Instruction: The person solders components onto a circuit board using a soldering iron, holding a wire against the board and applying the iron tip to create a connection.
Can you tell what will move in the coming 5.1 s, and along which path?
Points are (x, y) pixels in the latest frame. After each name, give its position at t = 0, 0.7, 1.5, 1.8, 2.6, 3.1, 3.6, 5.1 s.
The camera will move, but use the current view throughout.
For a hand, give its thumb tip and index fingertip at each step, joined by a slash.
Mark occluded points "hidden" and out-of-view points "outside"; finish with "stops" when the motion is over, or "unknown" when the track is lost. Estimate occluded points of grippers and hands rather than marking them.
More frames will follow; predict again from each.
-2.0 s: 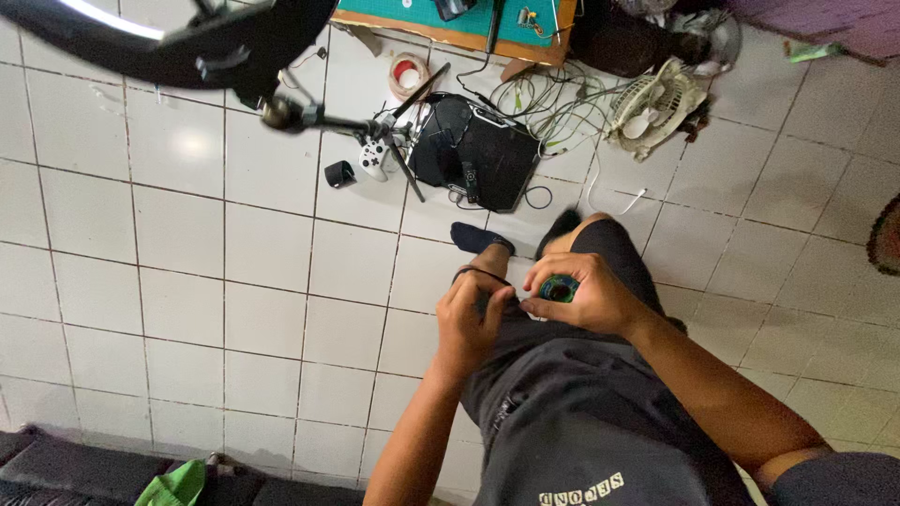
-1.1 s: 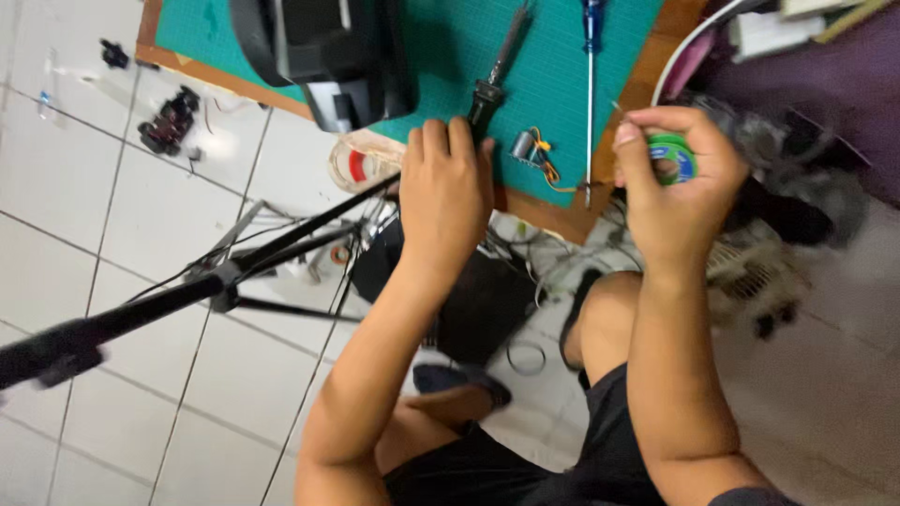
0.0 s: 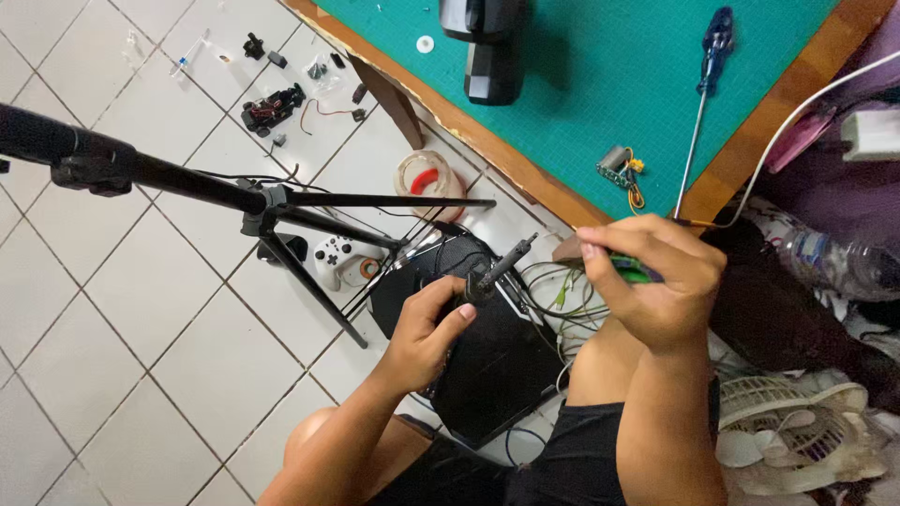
black soldering iron: (480, 285) (467, 285) (479, 288) (482, 290) (477, 294) (483, 294) (477, 295) (345, 442)
small circuit board with motor and wires: (617, 166) (617, 166) (617, 166) (617, 166) (617, 166) (617, 166) (617, 166) (609, 203)
right hand: (590, 240)/(591, 226) (591, 249)/(591, 235) (594, 246)/(592, 235) (594, 246)/(592, 235) (592, 246)/(590, 235) (589, 247)/(587, 236) (590, 246)/(588, 235) (643, 184)/(647, 175)

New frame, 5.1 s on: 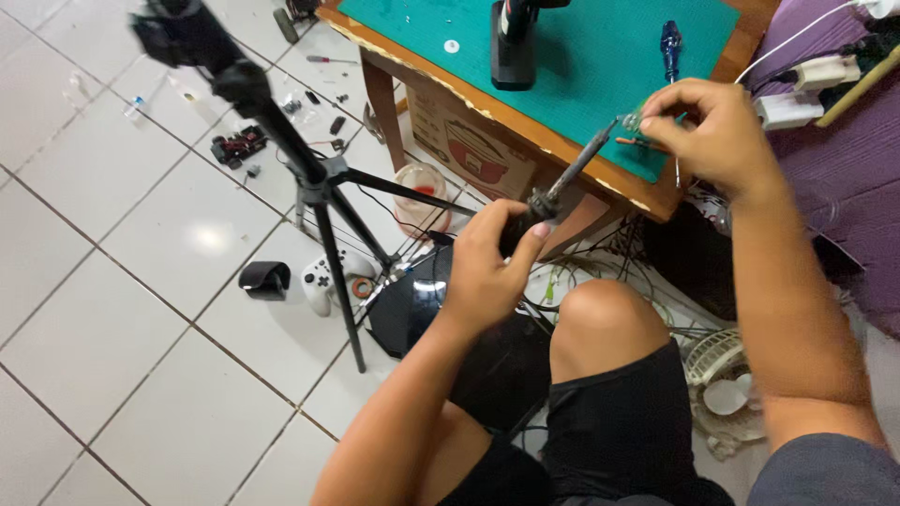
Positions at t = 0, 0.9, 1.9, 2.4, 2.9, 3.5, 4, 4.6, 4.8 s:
black soldering iron: (543, 207) (574, 220) (575, 239) (565, 241) (517, 221) (564, 202) (571, 200) stops
small circuit board with motor and wires: (633, 124) (604, 255) (626, 239) stops
left hand: (543, 228)/(528, 221) (589, 265)/(590, 231) (603, 260)/(593, 245) (599, 260)/(589, 248) (506, 226)/(511, 207) (542, 201)/(555, 177) (548, 198)/(563, 175) stops
right hand: (644, 124)/(647, 117) (611, 266)/(597, 257) (616, 254)/(629, 235) (615, 249)/(626, 238) (609, 251)/(623, 240) stops

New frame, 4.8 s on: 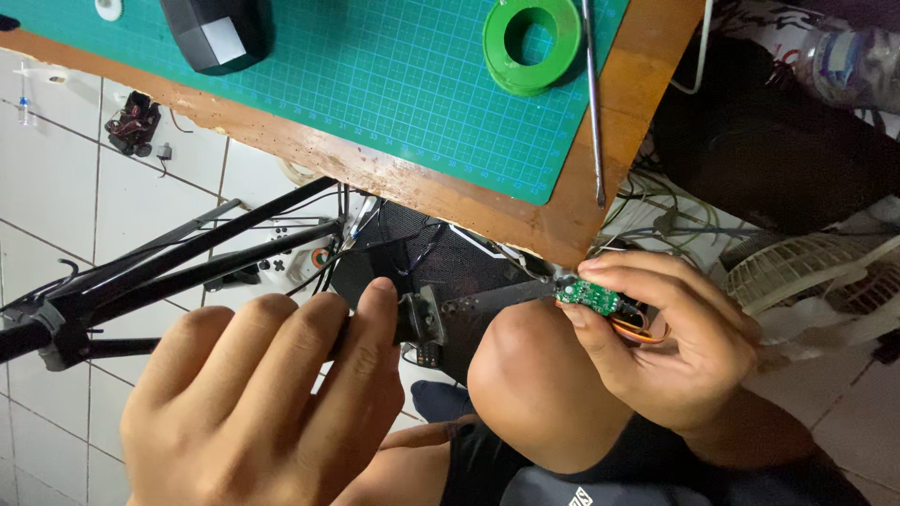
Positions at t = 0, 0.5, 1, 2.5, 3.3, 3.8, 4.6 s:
black soldering iron: (422, 316) (423, 320) (423, 322) (429, 326) (424, 330) (429, 332) (446, 332)
left hand: (358, 330)/(373, 283) (356, 339)/(373, 290) (359, 337)/(374, 290) (377, 359)/(377, 299) (362, 361)/(370, 301) (391, 378)/(372, 310) (351, 378)/(391, 309)

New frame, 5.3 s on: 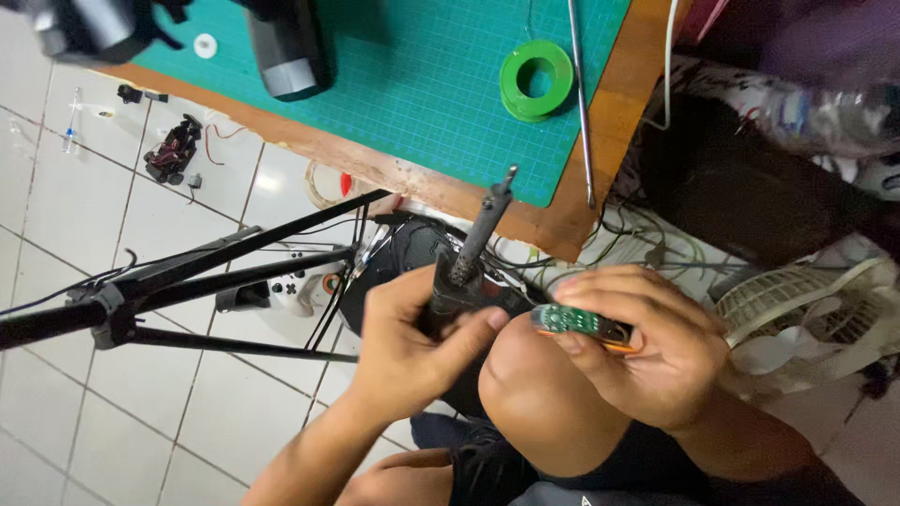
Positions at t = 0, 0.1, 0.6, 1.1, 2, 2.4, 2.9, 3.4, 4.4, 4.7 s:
black soldering iron: (458, 281) (452, 292) (454, 303) (451, 316) (462, 316) (442, 293) (457, 321) (472, 325) (455, 317) (427, 279)
small circuit board with motor and wires: (568, 320) (560, 320) (534, 326) (518, 324) (528, 325) (511, 314) (513, 353) (520, 363) (532, 276) (580, 279)
left hand: (498, 318)/(483, 296) (514, 349)/(503, 309) (501, 353)/(492, 329) (493, 358)/(482, 335) (495, 364)/(490, 338) (484, 341)/(478, 312) (498, 396)/(497, 352) (508, 400)/(502, 354) (527, 332)/(513, 308) (479, 322)/(475, 310)
right hand: (558, 325)/(573, 291) (554, 331)/(560, 299) (528, 340)/(513, 309) (519, 329)/(513, 304) (534, 336)/(525, 298) (722, 363)/(749, 287) (548, 360)/(533, 310) (547, 371)/(566, 332) (535, 316)/(555, 286) (593, 293)/(599, 260)

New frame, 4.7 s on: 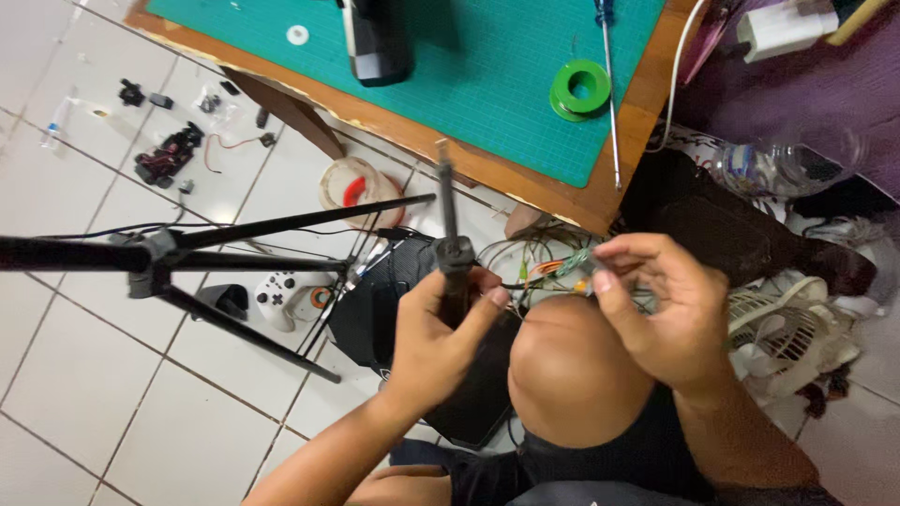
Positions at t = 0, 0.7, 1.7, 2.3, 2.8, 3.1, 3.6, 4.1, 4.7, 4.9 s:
black soldering iron: (454, 256) (488, 270) (520, 270) (510, 274) (479, 235) (485, 224) (502, 205) (500, 219) (508, 197) (511, 195)
small circuit board with motor and wires: (585, 267) (618, 255) (627, 243) (629, 246) (553, 224) (546, 217) (553, 223) (553, 223) (557, 222) (560, 219)
blue-handled screwdriver: (609, 63) (609, 63) (609, 63) (609, 63) (609, 63) (609, 63) (609, 63) (656, 122) (713, 192) (718, 198)
left hand: (499, 296)/(494, 288) (503, 298)/(483, 296) (523, 308)/(504, 292) (511, 307)/(497, 285) (506, 279)/(482, 276) (510, 272)/(486, 269) (534, 262)/(503, 243) (530, 267)/(510, 244) (542, 247)/(537, 214) (544, 243)/(540, 213)
right hand: (599, 275)/(605, 248) (642, 254)/(629, 234) (623, 268)/(628, 217) (629, 266)/(629, 212) (554, 244)/(542, 196) (545, 246)/(534, 186) (587, 71)/(620, 48) (610, 33)/(621, 42) (821, 189)/(773, 199) (836, 222)/(782, 227)

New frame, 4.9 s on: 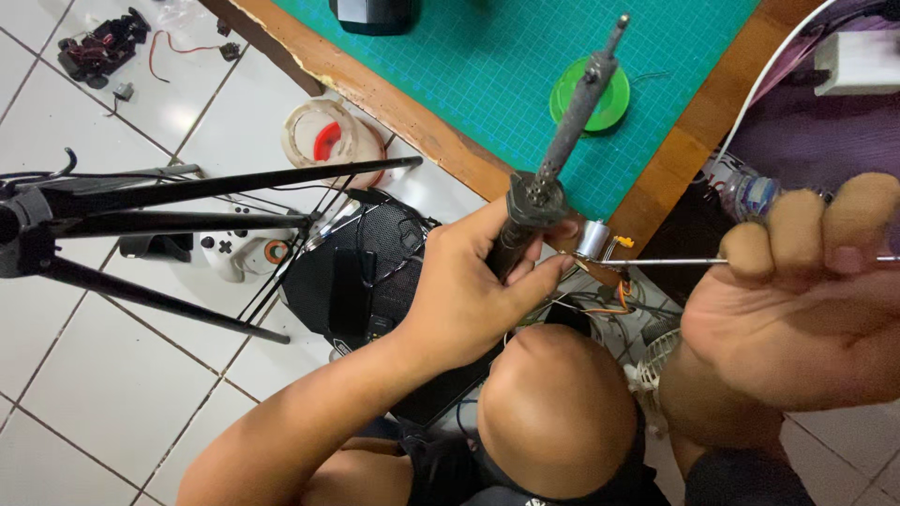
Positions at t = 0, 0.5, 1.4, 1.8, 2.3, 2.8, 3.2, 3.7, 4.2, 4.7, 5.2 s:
black soldering iron: (536, 201) (541, 206) (549, 215) (554, 218) (550, 217) (552, 216) (550, 218) (506, 234) (419, 279) (440, 338) (445, 329)
blue-handled screwdriver: (795, 260) (781, 290) (804, 340) (819, 297) (818, 318) (803, 325) (833, 270) (840, 289) (819, 268) (808, 282) (803, 282)
left hand: (566, 265)/(567, 229) (569, 263)/(565, 234) (568, 273)/(559, 253) (569, 273)/(563, 252) (570, 272)/(564, 251) (570, 272)/(567, 248) (570, 273)/(567, 249) (517, 292)/(497, 255) (405, 322)/(394, 290) (425, 372)/(415, 328) (429, 363)/(417, 322)
right hand: outside/(840, 291) outside/(834, 329) outside/(898, 350) outside/(856, 352) outside/(879, 321) outside/(852, 346) outside outside/(848, 323) outside/(798, 303) outside/(796, 319) outside/(798, 318)

